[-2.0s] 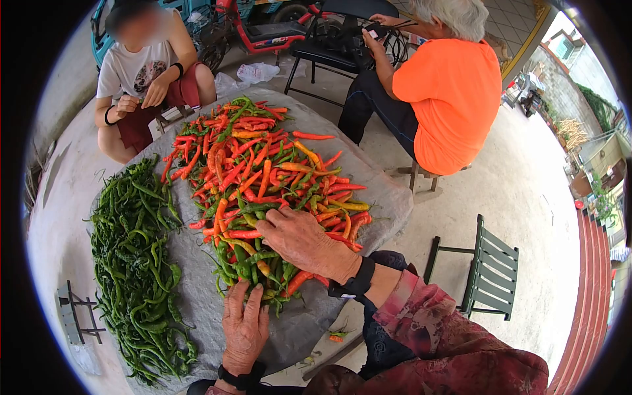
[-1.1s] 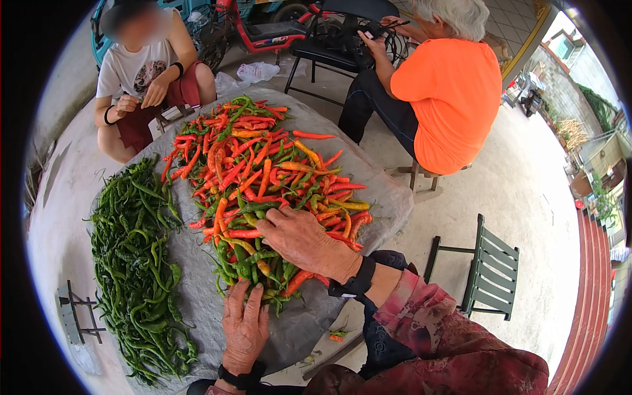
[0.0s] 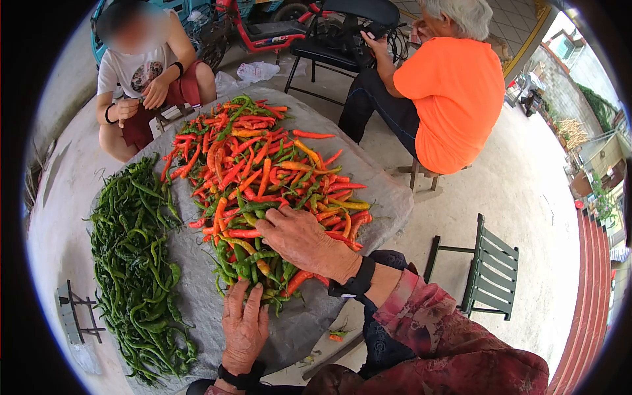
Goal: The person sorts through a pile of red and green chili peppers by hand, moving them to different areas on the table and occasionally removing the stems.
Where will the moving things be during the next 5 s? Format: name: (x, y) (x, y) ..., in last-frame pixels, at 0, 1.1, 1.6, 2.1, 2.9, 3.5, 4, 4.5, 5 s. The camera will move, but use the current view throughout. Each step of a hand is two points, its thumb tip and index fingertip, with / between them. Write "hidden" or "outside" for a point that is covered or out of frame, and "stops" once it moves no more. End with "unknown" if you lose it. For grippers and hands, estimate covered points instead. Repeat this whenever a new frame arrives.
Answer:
yellow-green chili pepper: hidden hidden hidden hidden (266, 195) (256, 212) (254, 217) stops
small bunch of red and orange chilies: hidden (280, 209) (269, 211) (257, 216) hidden hidden hidden hidden hidden
left hand: (259, 309)/(258, 288) (253, 299)/(244, 280) (272, 295)/(264, 273) (218, 273)/(213, 265) (243, 267)/(221, 245) (242, 272)/(230, 255) (253, 271)/(235, 255) (248, 271)/(236, 248) (250, 272)/(243, 254)

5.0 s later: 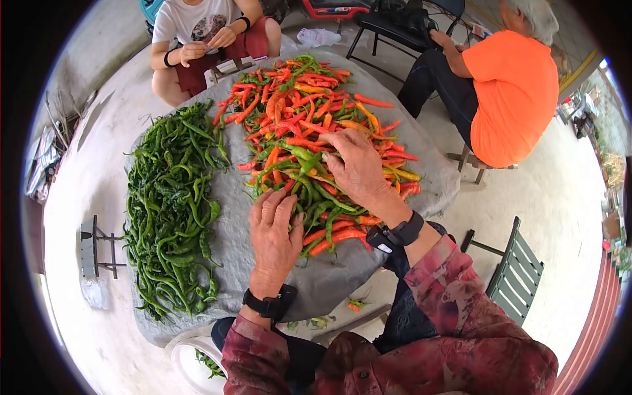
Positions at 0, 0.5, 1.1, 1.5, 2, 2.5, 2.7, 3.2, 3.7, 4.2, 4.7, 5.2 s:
long orange chili pepper: hidden hidden (352, 123) (352, 123) (352, 123) (352, 123) (352, 123) (352, 123) (352, 123) (352, 123) (341, 127) (293, 185)
curved yellow-orange chili pepper: (369, 116) (369, 116) (369, 116) (369, 116) (369, 116) (369, 116) (369, 116) (369, 116) (369, 116) (369, 116) (352, 108) (302, 165)
yellow-green chili pepper: (308, 163) (298, 157) (309, 147) (303, 152) (305, 157) (305, 157) (305, 157) (305, 157) (305, 157) (305, 157) (305, 157) hidden
slim orange chili pepper: hidden hidden hidden hidden hidden hidden hidden (304, 199) (305, 213) (303, 218) (308, 219) (298, 219)
left hand: (295, 217)/(293, 197) (295, 219)/(294, 199) (296, 219)/(295, 199) (296, 221)/(295, 200) (298, 223)/(296, 202) (299, 222)/(297, 202) (300, 223)/(298, 202) (311, 226)/(293, 195) (303, 221)/(297, 209) (301, 223)/(296, 214) (302, 224)/(302, 215) (294, 222)/(292, 214)
right hand: (327, 154)/(325, 135) (321, 169)/(313, 154) (341, 134)/(337, 133) (322, 159)/(322, 146) (330, 186)/(335, 160) (349, 194)/(350, 176) (340, 169)/(343, 152) (312, 191)/(307, 177) (303, 206)/(300, 196) (363, 128)/(369, 110) (342, 138)/(353, 131) (321, 186)/(305, 150)

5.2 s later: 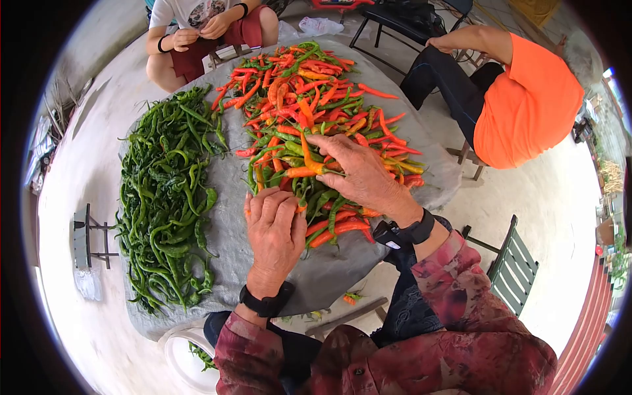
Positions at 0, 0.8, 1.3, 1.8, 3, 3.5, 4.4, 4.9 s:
long orange chili pepper: (299, 172) (281, 194) (289, 210) (297, 209) (328, 220) stops
curved yellow-orange chili pepper: (307, 152) (303, 150) (306, 162) (332, 157) (304, 206) stops
slim orange chili pepper: (300, 208) hidden hidden (282, 201) hidden hidden hidden hidden
handful of orange and red chilies: hidden hidden hidden (390, 172) (380, 177) (371, 171) (368, 122) (327, 140)
curved yellow chili pepper: hidden hidden hidden hidden hidden hidden (388, 107) (342, 128)
left hand: (296, 212)/(294, 203) (276, 195)/(269, 179) (281, 196)/(276, 178) (295, 204)/(280, 180) (305, 205)/(296, 196) (310, 207)/(298, 199) stops
right hand: (325, 175)/(311, 136) (310, 207)/(285, 174) (326, 168)/(314, 149) (333, 139)/(328, 131) (401, 200)/(390, 146) (385, 181)/(375, 144) (378, 136)/(384, 102) (331, 158)/(326, 102)

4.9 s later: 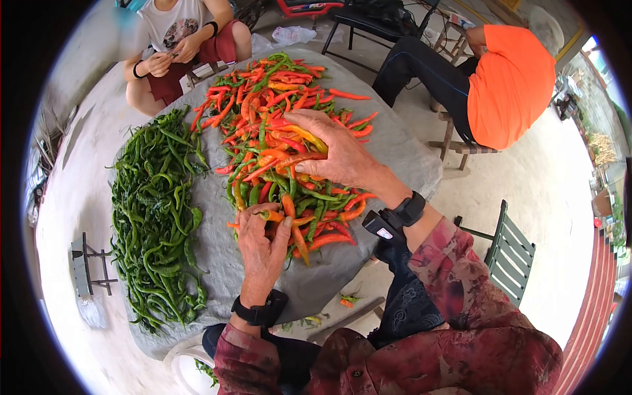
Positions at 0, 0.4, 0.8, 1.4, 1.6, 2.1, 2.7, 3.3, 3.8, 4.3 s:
curved yellow chili pepper: (308, 136) (319, 146) (324, 151) (277, 181) (283, 181) (274, 174) (271, 217) (280, 220) (282, 223) (286, 224)
small bunch of red and green chilies: hidden hidden hidden hidden hidden hidden (351, 123) (344, 137) (343, 138) (370, 140)
left hand: (288, 221)/(276, 215) (288, 220)/(275, 208) (286, 219)/(272, 203) (279, 217)/(250, 191) (276, 216)/(242, 191) (272, 220)/(248, 195) (270, 219)/(260, 195) (271, 219)/(267, 198) (272, 223)/(271, 201) (273, 224)/(274, 204)
right hand: (300, 167)/(288, 114) (328, 127)/(324, 112) (342, 163)/(336, 147) (302, 179)/(291, 157) (308, 184)/(295, 155) (300, 180)/(292, 165) (288, 228)/(285, 217) (358, 145)/(345, 112) (357, 143)/(351, 126) (374, 147)/(379, 139)

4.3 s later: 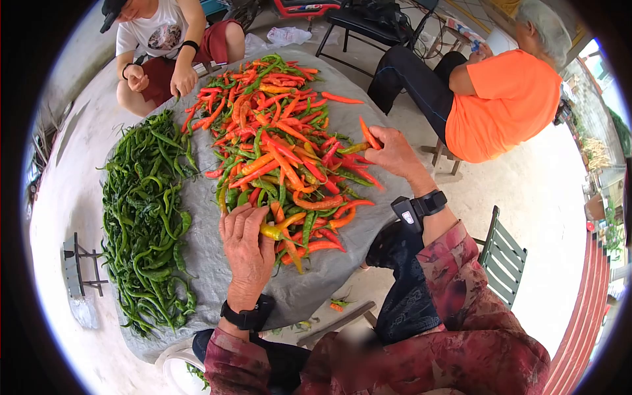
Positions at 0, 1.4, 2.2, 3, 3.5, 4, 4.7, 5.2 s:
small bunch of red and green chilies: (361, 146) (345, 160) hidden hidden hidden hidden hidden hidden
straight orange-red chili pepper: (342, 98) (341, 114) hidden hidden hidden hidden hidden hidden
handful of red, orange and green chilies: hidden (338, 164) (339, 183) (350, 174) (357, 137) (275, 138) (284, 148) (284, 157)
right hand: (365, 153)/(371, 144) (347, 116)/(349, 113) (353, 213)/(345, 160) (373, 182)/(359, 158) (387, 132)/(365, 109) (294, 136)/(291, 100) (318, 137)/(317, 125) (302, 158)/(299, 137)

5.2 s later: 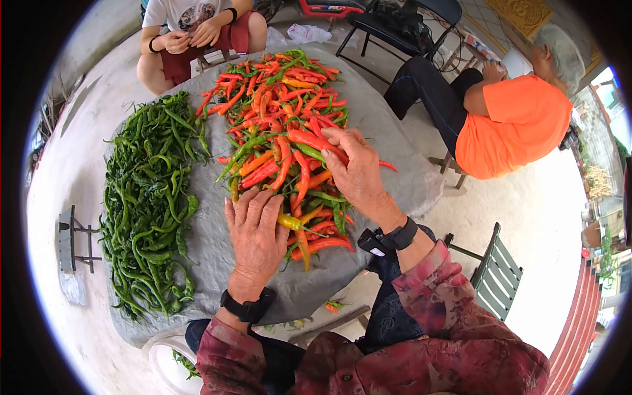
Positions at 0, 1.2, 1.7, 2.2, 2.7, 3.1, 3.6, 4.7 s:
long red chili pepper: (384, 164) (385, 143) (382, 140) (376, 143) (376, 118) (324, 135) stops
left hand: (276, 222)/(279, 197) (277, 223)/(278, 197) (275, 221)/(278, 196) (274, 222)/(278, 198) (276, 222)/(278, 197) (278, 220)/(280, 193) (295, 227)/(290, 200) (305, 234)/(303, 213)
right hand: (324, 153)/(323, 132) (394, 150)/(395, 145) (391, 145)/(391, 138) (385, 150)/(385, 144) (391, 131)/(392, 124) (353, 139)/(352, 126) (235, 303)/(226, 294) (218, 342)/(215, 335)

